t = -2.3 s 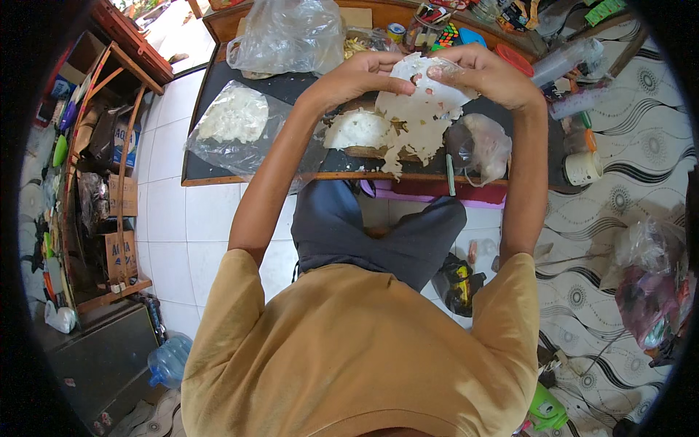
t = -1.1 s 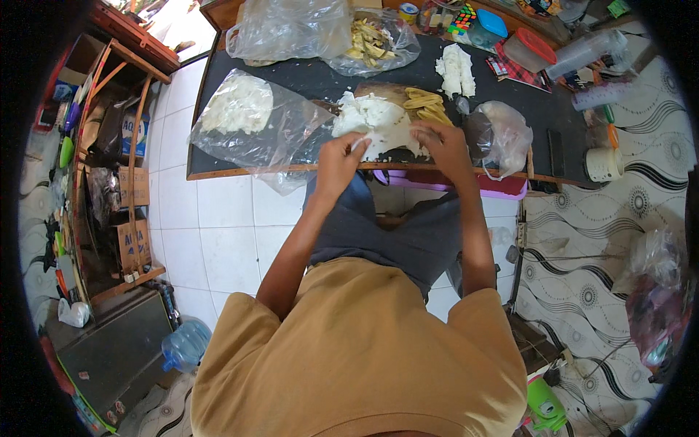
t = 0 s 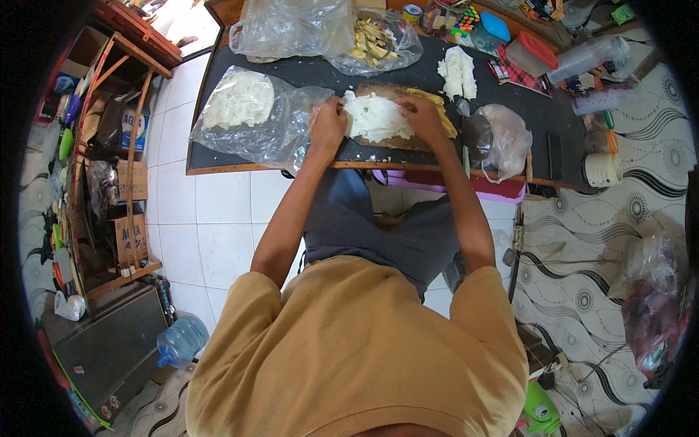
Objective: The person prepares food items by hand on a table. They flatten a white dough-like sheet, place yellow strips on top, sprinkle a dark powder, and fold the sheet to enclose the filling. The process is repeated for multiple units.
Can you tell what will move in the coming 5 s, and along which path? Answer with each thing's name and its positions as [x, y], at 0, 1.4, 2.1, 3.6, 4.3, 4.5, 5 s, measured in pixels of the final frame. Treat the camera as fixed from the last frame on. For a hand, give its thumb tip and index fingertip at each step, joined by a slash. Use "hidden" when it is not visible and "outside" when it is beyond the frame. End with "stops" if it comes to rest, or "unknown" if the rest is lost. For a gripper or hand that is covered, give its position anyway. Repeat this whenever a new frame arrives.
left hand: [340, 113]/[341, 102] [343, 113]/[342, 105] [338, 98]/[338, 89] [314, 119]/[303, 100] [272, 139]/[247, 124] [257, 133]/[250, 128] [288, 140]/[270, 126]
right hand: [397, 111]/[396, 101] [408, 106]/[407, 101] [397, 88]/[398, 83] [359, 124]/[365, 97] [376, 157]/[377, 140] [369, 171]/[369, 155] [366, 148]/[375, 121]

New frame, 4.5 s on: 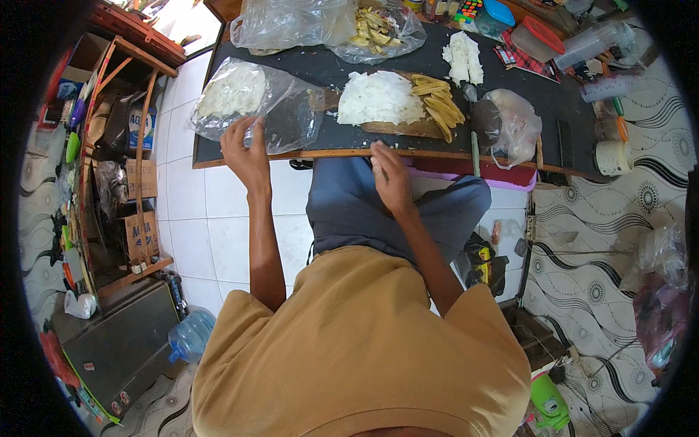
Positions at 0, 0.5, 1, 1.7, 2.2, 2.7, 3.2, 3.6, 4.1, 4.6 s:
yellow banana strips: hidden hidden hidden hidden [436, 121] [403, 107] [380, 107] stops
left hand: [263, 123]/[255, 118] [293, 128]/[275, 114] [342, 106]/[343, 112] [347, 106]/[343, 113] [344, 112]/[338, 115] [343, 131]/[332, 122] [348, 127]/[341, 118] [350, 124]/[343, 117] [359, 122]/[351, 114] [365, 121]/[360, 112]
right hand: [376, 158]/[376, 142] [374, 135]/[382, 108] [409, 148]/[425, 125] [413, 159]/[425, 144] [441, 135]/[450, 133] [417, 117]/[417, 117] [397, 102]/[397, 102] stops

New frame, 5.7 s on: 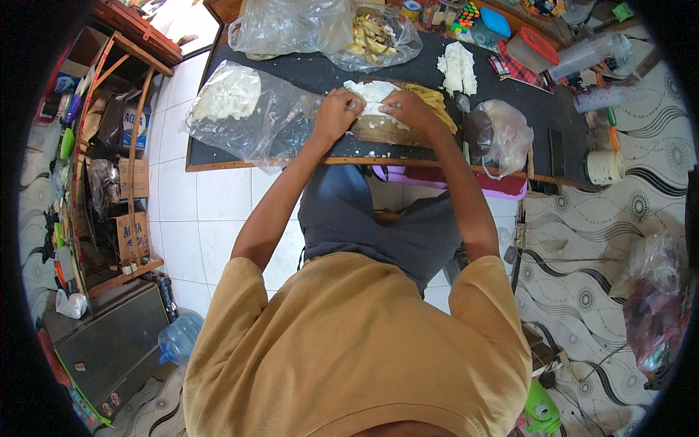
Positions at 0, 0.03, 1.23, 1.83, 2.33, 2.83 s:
left hand: [360, 104]/[357, 101] [360, 102]/[356, 99] [346, 80]/[344, 80] [372, 130]/[373, 108] [366, 127]/[364, 104] [314, 171]/[289, 153]
right hand: [381, 112]/[382, 107] [380, 112]/[382, 106] [381, 103]/[382, 99] [383, 132]/[385, 120] [436, 140]/[442, 143] [427, 158]/[412, 164]

